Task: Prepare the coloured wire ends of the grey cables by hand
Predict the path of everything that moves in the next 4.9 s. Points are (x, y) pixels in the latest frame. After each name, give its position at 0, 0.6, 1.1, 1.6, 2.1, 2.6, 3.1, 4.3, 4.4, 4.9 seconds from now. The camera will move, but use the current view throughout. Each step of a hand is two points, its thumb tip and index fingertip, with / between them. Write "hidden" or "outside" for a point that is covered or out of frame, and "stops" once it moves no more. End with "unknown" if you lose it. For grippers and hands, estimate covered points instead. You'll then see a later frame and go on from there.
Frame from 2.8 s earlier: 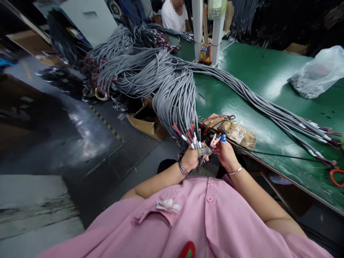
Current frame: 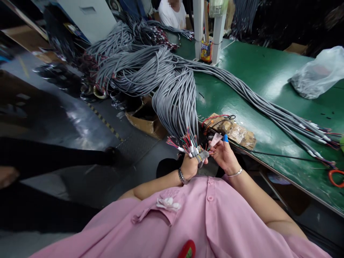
left hand: (207, 151)/(206, 158) (207, 147)/(205, 155) (207, 148)/(206, 154) (204, 149)/(204, 156) (206, 146)/(205, 154) (205, 148)/(204, 156) (205, 155)/(204, 162) (208, 159)/(206, 165) (204, 154)/(204, 162) (202, 152)/(203, 158)
right hand: (225, 136)/(215, 140) (221, 137)/(216, 138) (222, 136)/(217, 139) (221, 136)/(215, 137) (221, 135)/(215, 137) (223, 136)/(215, 139) (212, 150)/(210, 153) (211, 149)/(212, 150) (213, 149)/(213, 150) (213, 154)/(209, 153)

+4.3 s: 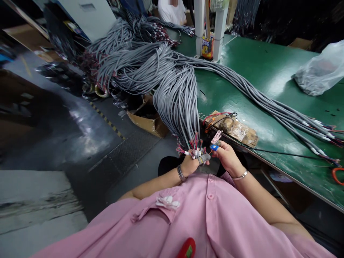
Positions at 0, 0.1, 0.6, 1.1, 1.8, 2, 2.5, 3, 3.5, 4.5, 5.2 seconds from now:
bunch of grey cables with coloured wire ends: (196, 153) (193, 150) (191, 148) (193, 150) (193, 144) (195, 142) (197, 143) (193, 145) (194, 145) (194, 144) (192, 147)
left hand: (210, 157)/(208, 163) (206, 152)/(206, 159) (204, 150)/(205, 156) (206, 153)/(205, 159) (206, 146)/(206, 154) (210, 146)/(209, 154) (211, 148)/(209, 155) (207, 147)/(208, 153) (209, 146)/(208, 153) (208, 145)/(209, 152) (205, 148)/(205, 155)
right hand: (212, 147)/(213, 148) (215, 147)/(215, 148) (215, 152)/(210, 151) (209, 149)/(209, 152) (220, 138)/(214, 142) (224, 135)/(217, 141) (224, 132)/(218, 136) (223, 135)/(217, 138) (221, 136)/(217, 137) (223, 132)/(218, 136) (227, 134)/(219, 137)

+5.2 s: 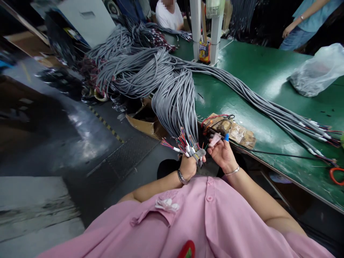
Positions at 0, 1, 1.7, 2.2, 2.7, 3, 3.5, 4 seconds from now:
bunch of grey cables with coloured wire ends: (190, 150) (188, 149) (153, 142) (162, 146) (157, 148) (143, 146) (180, 149) (196, 156)
left hand: (203, 150)/(203, 158) (202, 150)/(205, 149) (164, 134)/(174, 135) (175, 146)/(181, 144) (172, 150)/(178, 148) (155, 144)/(163, 141) (196, 150)/(199, 151) (212, 166)/(210, 162)
right hand: (225, 135)/(217, 139) (217, 153)/(215, 150) (201, 159)/(203, 158) (197, 165)/(195, 152) (194, 165)/(193, 162) (197, 160)/(196, 161) (196, 167)/(194, 164) (209, 157)/(210, 157)

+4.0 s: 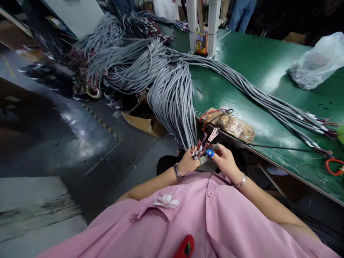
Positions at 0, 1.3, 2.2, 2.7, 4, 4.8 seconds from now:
bunch of grey cables with coloured wire ends: (196, 151) (187, 146) (191, 149) (188, 147) (184, 145) (186, 144)
left hand: (212, 161)/(210, 157) (203, 147)/(203, 151) (204, 152)/(203, 156) (202, 149)/(203, 154) (200, 146)/(200, 151) (202, 146)/(200, 153)
right hand: (208, 153)/(210, 152) (207, 150)/(208, 151) (201, 148)/(204, 148) (203, 146)/(204, 148) (205, 150)/(206, 152) (213, 145)/(215, 148)

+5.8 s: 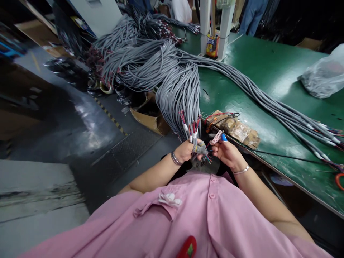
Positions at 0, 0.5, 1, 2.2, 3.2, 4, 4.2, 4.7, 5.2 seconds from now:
bunch of grey cables with coloured wire ends: (193, 136) (200, 136) (200, 136) (197, 140) (196, 141) stops
right hand: (221, 137)/(215, 141) (225, 133)/(215, 136) (227, 132)/(216, 137) (224, 133)/(217, 135) (226, 135)/(219, 141) (227, 132)/(218, 136) (226, 132)/(216, 136) (223, 134)/(217, 138) (223, 134)/(218, 135)

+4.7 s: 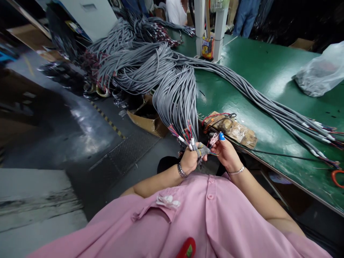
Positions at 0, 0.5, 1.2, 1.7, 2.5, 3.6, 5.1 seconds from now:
right hand: (220, 135)/(215, 139) (220, 135)/(215, 136) (220, 135)/(216, 136) (220, 135)/(215, 136) (209, 151)/(209, 150) (223, 135)/(214, 141) (225, 137)/(214, 142)

